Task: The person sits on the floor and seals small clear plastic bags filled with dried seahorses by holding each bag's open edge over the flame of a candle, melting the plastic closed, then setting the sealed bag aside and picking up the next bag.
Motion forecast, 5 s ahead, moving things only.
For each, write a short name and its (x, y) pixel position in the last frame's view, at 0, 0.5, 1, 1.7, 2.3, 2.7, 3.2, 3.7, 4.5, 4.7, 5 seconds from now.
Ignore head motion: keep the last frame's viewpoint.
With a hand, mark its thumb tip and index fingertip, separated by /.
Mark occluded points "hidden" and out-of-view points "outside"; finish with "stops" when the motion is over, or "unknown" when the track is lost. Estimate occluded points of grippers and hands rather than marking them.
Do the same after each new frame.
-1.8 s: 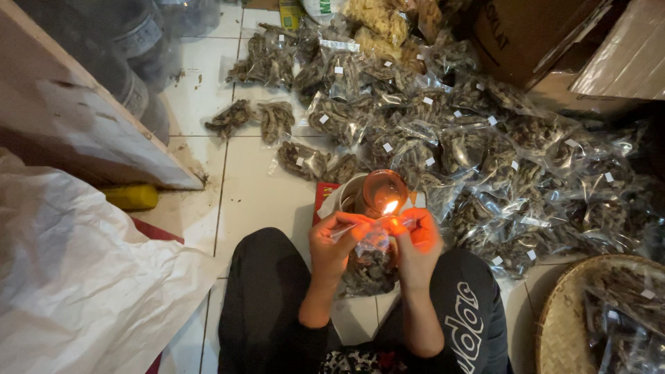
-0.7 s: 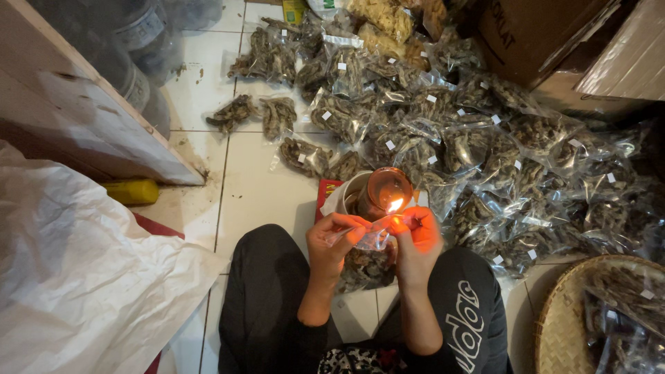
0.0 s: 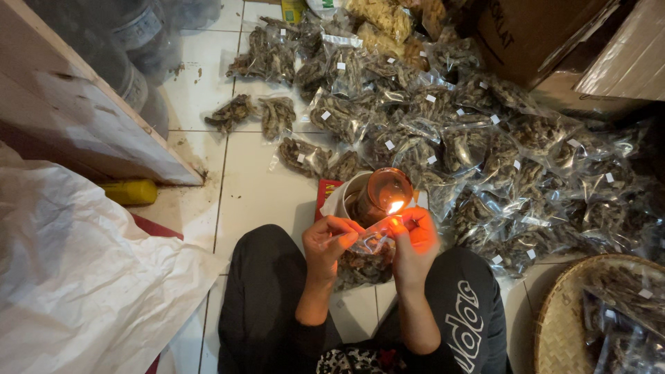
clear plastic bag of dried seahorses: (365, 258) (364, 259) (362, 260) (365, 272) (373, 274) (386, 259) stops
left hand: (354, 234)/(350, 233) (348, 234)/(346, 234) (342, 237)/(342, 236) (365, 258)/(364, 253) (369, 249)/(364, 245) (369, 230)/(365, 227) (371, 225)/(368, 224) (372, 225)/(368, 223) (372, 225)/(369, 222) (369, 225)/(366, 221) (367, 225)/(365, 220)
right hand: (398, 223)/(398, 219) (397, 222)/(396, 220) (394, 223)/(392, 222) (384, 268)/(393, 250) (411, 256)/(411, 238) (419, 227)/(415, 229) (420, 220)/(417, 220) (426, 220)/(423, 218) (435, 222)/(432, 223) (434, 223)/(431, 225) (436, 223)/(433, 229)

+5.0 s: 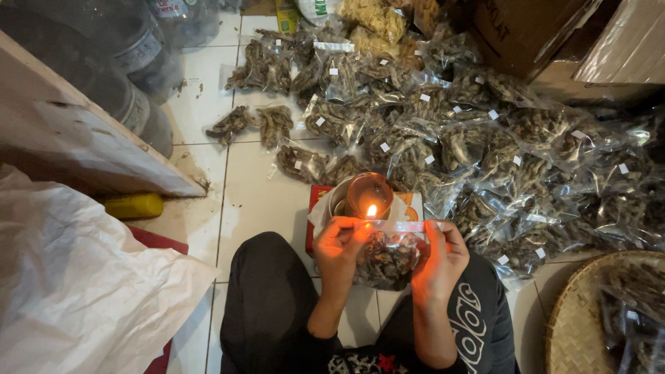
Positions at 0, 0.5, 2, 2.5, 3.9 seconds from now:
clear plastic bag of dried seahorses: (387, 258) (388, 257) (386, 256) (387, 259) (368, 261)
left hand: (364, 228)/(362, 224) (366, 228)/(363, 226) (355, 226)/(357, 225) (364, 228)/(362, 227) (338, 221)/(338, 221)
right hand: (434, 224)/(432, 230) (438, 225)/(436, 229) (434, 229)/(431, 231) (440, 228)/(436, 231) (421, 226)/(418, 228)

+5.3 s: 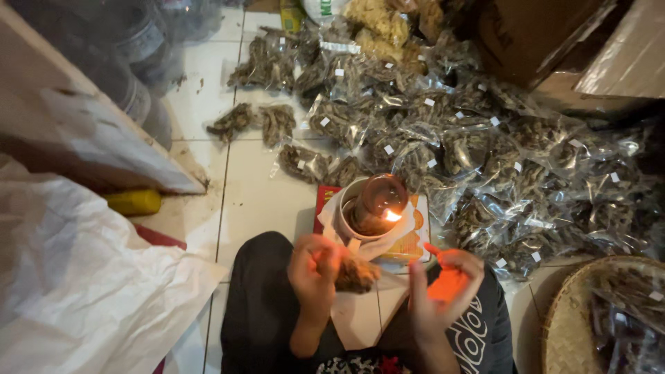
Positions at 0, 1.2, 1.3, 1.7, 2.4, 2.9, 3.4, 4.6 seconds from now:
clear plastic bag of dried seahorses: (353, 273) (526, 212) (597, 161) (594, 159) hidden hidden hidden hidden
clear plastic bag of dried seahorses: hidden hidden hidden hidden hidden (593, 313) (611, 329) (412, 306)
left hand: (335, 249)/(331, 248) (368, 258)/(369, 252) (366, 256)/(366, 251) (362, 259)/(362, 255) (372, 264)/(372, 261) (362, 263)/(361, 261) (356, 261)/(357, 259) (408, 330)/(402, 286)
right hand: (405, 258)/(435, 250) (586, 216)/(578, 215) (652, 212)/(646, 212) (540, 286)/(544, 288) (538, 317)/(559, 320) (535, 292)/(568, 301) (580, 292)/(634, 328) (427, 321)/(435, 284)

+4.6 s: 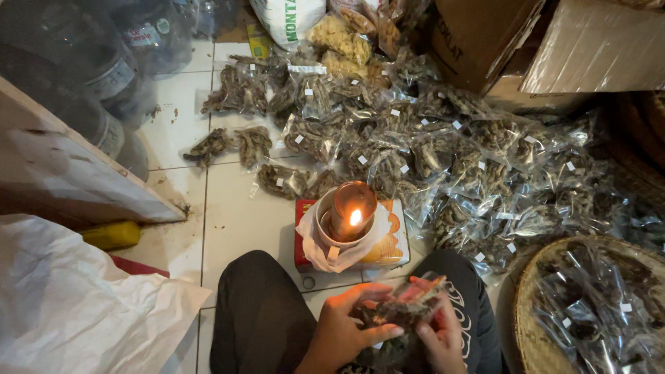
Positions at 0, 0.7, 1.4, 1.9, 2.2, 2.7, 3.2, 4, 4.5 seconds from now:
clear plastic bag of dried seahorses: (400, 310) (417, 336) (390, 320) (382, 318) (390, 319) (392, 324) (389, 325) (395, 315) (380, 314)
left hand: (397, 332)/(388, 291) outside/(394, 349) (385, 370)/(391, 303) (380, 340)/(375, 297) (375, 343)/(372, 300) (378, 346)/(377, 303) (392, 353)/(384, 306) (381, 353)/(377, 305) (380, 337)/(371, 305)
right hand: (418, 323)/(421, 286) (496, 341)/(463, 293) (389, 357)/(403, 300) (444, 325)/(413, 287) (441, 328)/(433, 310) (428, 334)/(416, 310) (407, 327)/(401, 302) (445, 305)/(446, 284) (427, 293)/(420, 267)

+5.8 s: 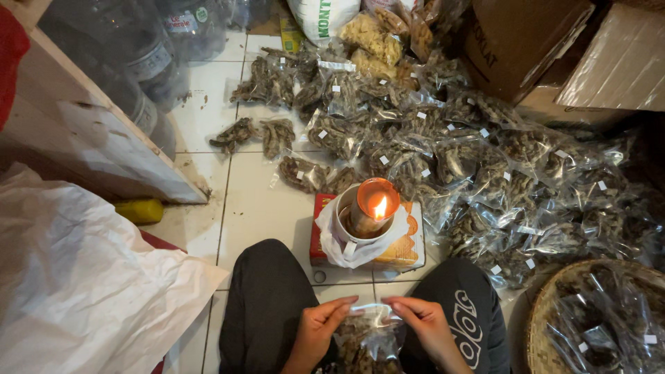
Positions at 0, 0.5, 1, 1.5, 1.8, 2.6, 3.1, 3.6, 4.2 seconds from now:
clear plastic bag of dried seahorses: (369, 341) (366, 347) (366, 351) (371, 319) (373, 289) (375, 277) (373, 273) (372, 272) (369, 270)
left hand: (346, 308)/(354, 299) (349, 319)/(344, 310) (367, 320)/(363, 312) (365, 275)/(365, 274) (366, 241)/(362, 239) (366, 234)/(363, 231) (365, 234)/(360, 234) (365, 238)/(360, 237) (361, 240)/(355, 242)
right hand: (398, 309)/(389, 304) (408, 318)/(396, 319) (384, 322)/(383, 310) (385, 276)/(382, 273) (384, 242)/(383, 240) (387, 232)/(390, 231) (388, 232)/(390, 230) stops

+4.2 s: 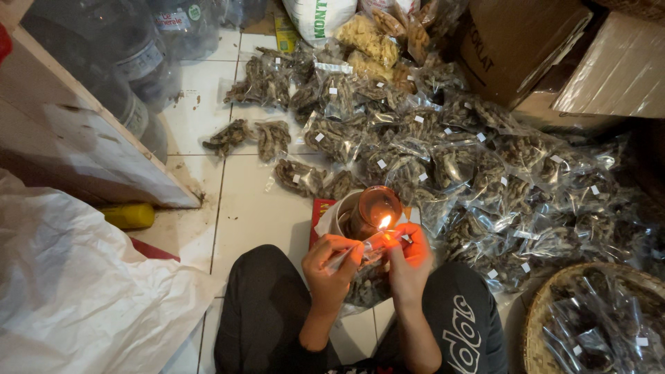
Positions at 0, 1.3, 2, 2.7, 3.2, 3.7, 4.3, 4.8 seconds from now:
clear plastic bag of dried seahorses: (367, 275) (360, 273) (375, 289) (381, 272) (379, 269) (382, 269) (385, 267) (387, 265)
left hand: (359, 246)/(354, 247) (346, 253)/(338, 253) (373, 277)/(368, 272) (360, 242)/(357, 242) (363, 238)/(362, 235) stops
right hand: (391, 237)/(392, 234) (385, 242)/(383, 240) (406, 267)/(406, 261) (400, 239)/(394, 242) (404, 236)/(399, 234) (411, 236)/(408, 232) (419, 238)/(415, 236) (424, 240)/(418, 239)

